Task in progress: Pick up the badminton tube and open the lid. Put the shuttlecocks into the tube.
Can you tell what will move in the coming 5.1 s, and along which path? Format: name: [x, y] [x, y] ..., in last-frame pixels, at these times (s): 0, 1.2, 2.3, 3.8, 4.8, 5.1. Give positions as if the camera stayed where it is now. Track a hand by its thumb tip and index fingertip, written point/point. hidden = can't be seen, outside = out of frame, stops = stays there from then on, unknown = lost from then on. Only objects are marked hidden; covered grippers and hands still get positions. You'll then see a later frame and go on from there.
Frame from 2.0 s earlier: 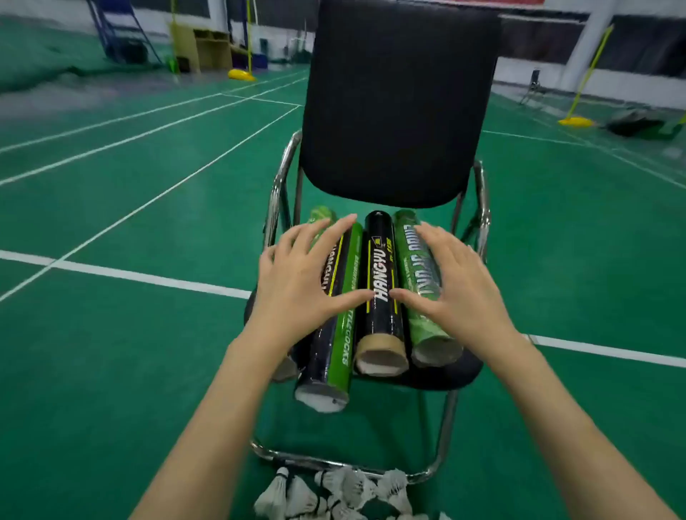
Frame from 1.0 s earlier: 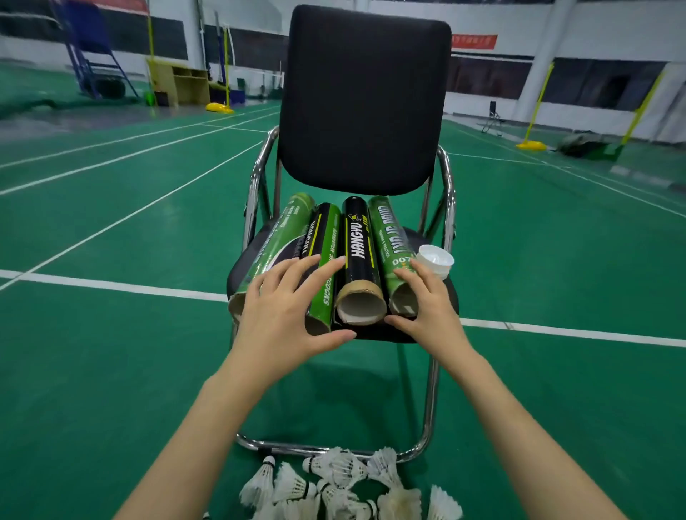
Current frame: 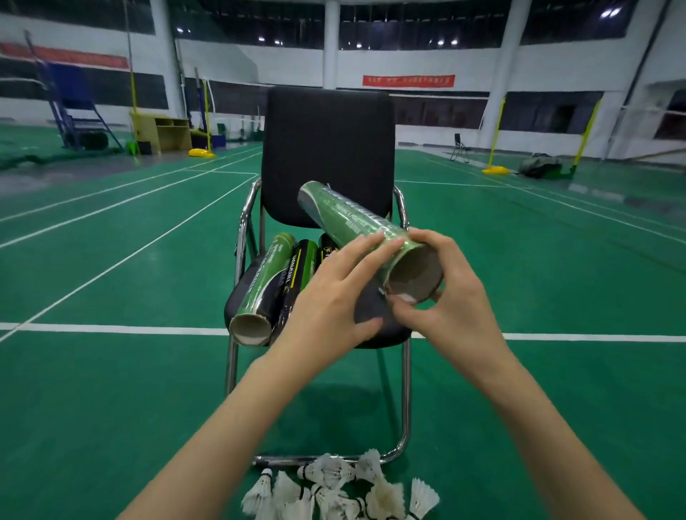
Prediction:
green shuttlecock tube with black label: [367, 236] [379, 402] outside outside stops
left hand: [381, 318]/[394, 239] [362, 403]/[341, 373] outside/[328, 509] outside outside outside
right hand: [389, 298]/[402, 237] [387, 469]/[390, 381] outside outside outside outside

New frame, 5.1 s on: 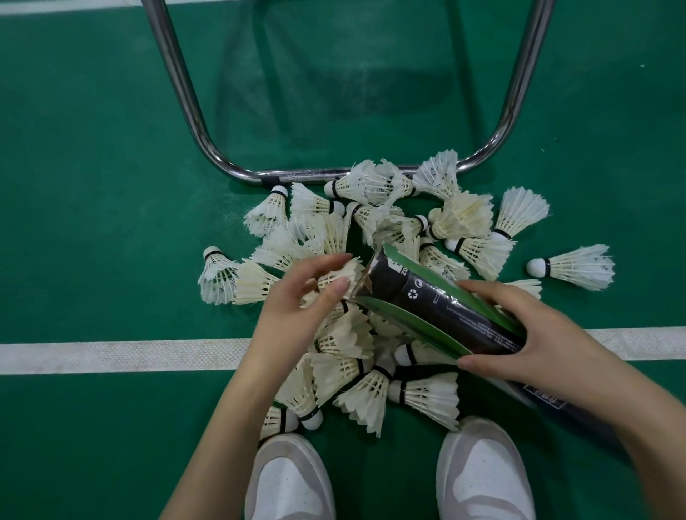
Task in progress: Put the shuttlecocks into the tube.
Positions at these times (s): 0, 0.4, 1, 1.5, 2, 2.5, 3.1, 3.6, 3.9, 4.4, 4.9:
white feather shuttlecock: [309, 236] [309, 236] [310, 245] [354, 257] hidden hidden hidden hidden hidden hidden hidden
white feather shuttlecock: [285, 320] [285, 320] [285, 320] [285, 320] [285, 320] [285, 320] [285, 320] [286, 321] [283, 305] [305, 265] [339, 276]
left hand: [352, 278]/[355, 255] [312, 253]/[314, 221] [297, 246]/[294, 237] [348, 272]/[354, 260] [401, 315]/[392, 291] [390, 320]/[393, 299] [307, 313]/[306, 291] [288, 318]/[275, 295] [282, 305]/[270, 281] [294, 259]/[269, 235] [341, 284]/[333, 257]
right hand: [455, 367]/[454, 284] [454, 362]/[453, 278] [450, 365]/[453, 281] [445, 367]/[447, 284] [448, 376]/[444, 290] [448, 383]/[444, 295] [459, 375]/[456, 289] [455, 374]/[454, 289] [455, 377]/[453, 291] [452, 378]/[450, 292] [445, 380]/[442, 294]

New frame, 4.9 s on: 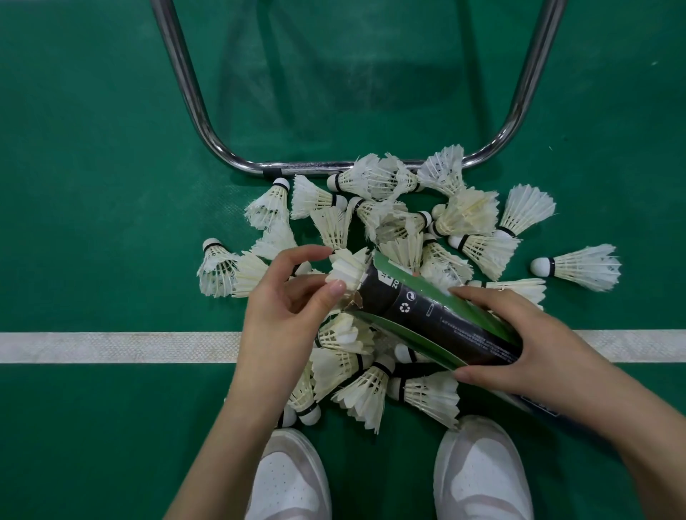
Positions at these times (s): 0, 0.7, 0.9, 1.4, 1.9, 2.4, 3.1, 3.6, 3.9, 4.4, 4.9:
green shuttlecock tube with black label: [482, 345] [477, 345] [477, 345] [476, 348] [473, 346] [473, 335] [469, 334] [470, 335] [470, 335] [473, 338] [468, 333]
white feather shuttlecock: [251, 274] [251, 274] [251, 274] [251, 274] [251, 274] [251, 274] [269, 287] [286, 248] [326, 261] hidden hidden
left hand: [347, 279]/[338, 252] [396, 319]/[372, 252] [388, 320]/[379, 256] [388, 334]/[379, 254] [384, 330]/[381, 252] [291, 285]/[270, 249] [269, 288]/[254, 267] [263, 243]/[239, 211] [316, 263]/[300, 222] [393, 313]/[373, 256] [404, 328]/[382, 234]
right hand: [450, 379]/[449, 292] [444, 385]/[442, 296] [445, 388]/[441, 298] [440, 389]/[436, 302] [438, 387]/[431, 300] [440, 377]/[439, 291] [436, 378]/[435, 295] [437, 377]/[436, 293] [436, 375]/[438, 293] [437, 382]/[437, 298] [433, 380]/[425, 286]

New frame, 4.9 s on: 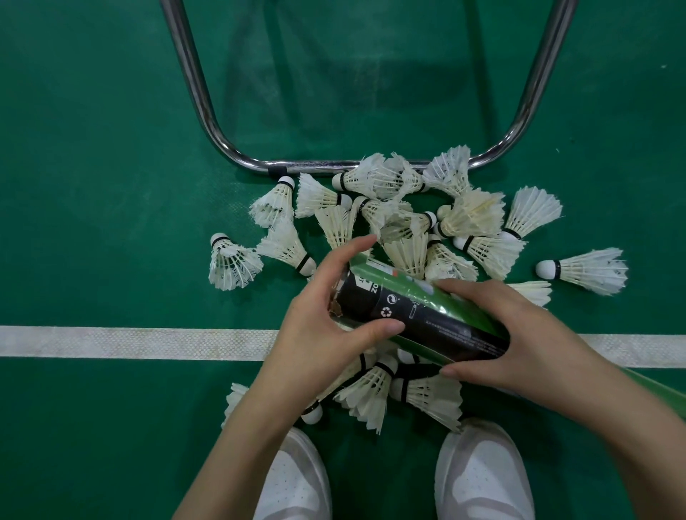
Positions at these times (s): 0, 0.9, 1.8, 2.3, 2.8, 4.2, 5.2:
white feather shuttlecock: [286, 247] [286, 247] [295, 251] [305, 233] [341, 262] hidden hidden
white feather shuttlecock: [322, 293] [322, 293] [322, 293] [322, 293] hidden hidden [328, 281]
left hand: [408, 328]/[388, 234] [329, 280]/[302, 223] [286, 256]/[276, 227] [286, 236]/[265, 198] [341, 270]/[333, 227] [383, 324]/[364, 231] [336, 305]/[327, 256]
right hand: [436, 381]/[430, 287] [429, 378]/[426, 292] [433, 372]/[432, 283] [434, 371]/[434, 283] [432, 373]/[432, 287] [428, 386]/[427, 296] [442, 379]/[443, 291]

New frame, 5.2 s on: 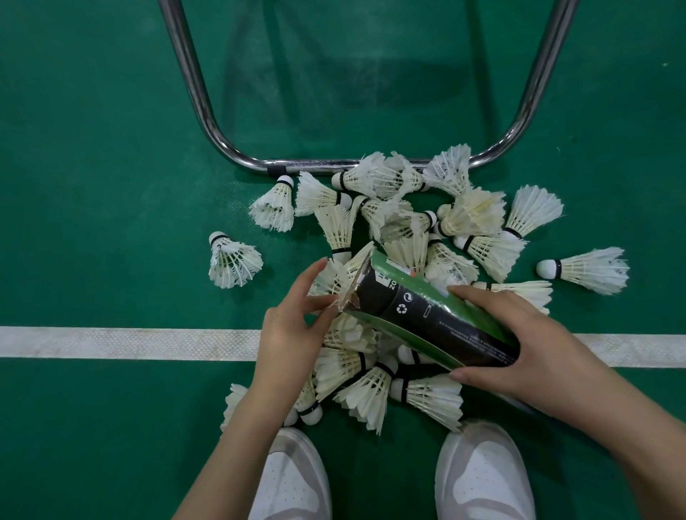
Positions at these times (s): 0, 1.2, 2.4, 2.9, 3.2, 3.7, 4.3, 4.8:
white feather shuttlecock: [331, 282] [353, 268] hidden hidden hidden hidden hidden hidden
white feather shuttlecock: [339, 369] [339, 369] [339, 369] [339, 369] [339, 369] [339, 369] [344, 345] [291, 286]
left hand: [338, 306]/[330, 257] [342, 278]/[323, 219] [397, 326]/[366, 228] [389, 323]/[368, 235] [345, 330]/[318, 250] [334, 365]/[335, 315] [327, 335]/[320, 296] [258, 273]/[238, 234]
right hand: [446, 381]/[447, 293] [442, 386]/[443, 297] [438, 388]/[437, 300] [435, 389]/[431, 299] [437, 388]/[438, 302] [445, 384]/[447, 297] [446, 384]/[449, 297] [441, 385]/[442, 297]

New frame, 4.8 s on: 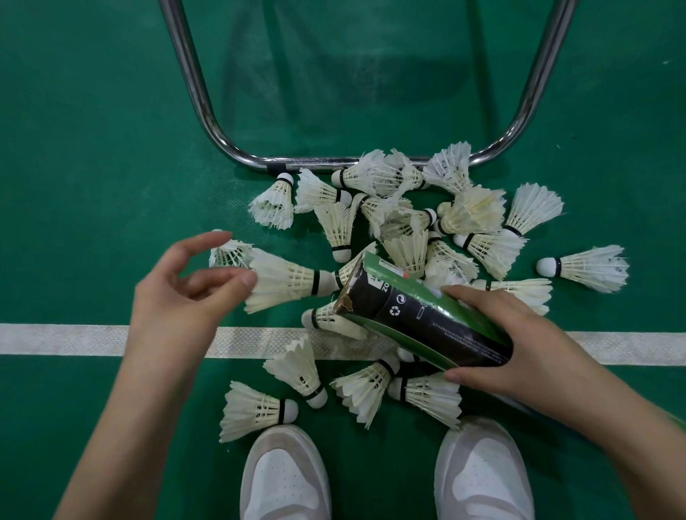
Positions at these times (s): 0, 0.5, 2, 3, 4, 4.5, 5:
green shuttlecock tube with black label: [475, 338] [468, 346] [461, 350] [455, 339] [448, 335] [448, 337] [450, 342]
white feather shuttlecock: [287, 281] [327, 282] hidden hidden hidden hidden hidden
white feather shuttlecock: [228, 252] [228, 252] [228, 252] [228, 252] [256, 266] [286, 280] hidden
left hand: [256, 270]/[237, 230] [328, 287]/[311, 244] [389, 344]/[364, 247] [283, 271]/[257, 237] [267, 280]/[261, 262] [286, 281]/[264, 235] [376, 321]/[332, 247]
right hand: [439, 382]/[441, 294] [432, 387]/[430, 300] [426, 395]/[414, 300] [425, 385]/[420, 294] [416, 382]/[412, 292] [416, 382]/[413, 290] [417, 391]/[409, 295]

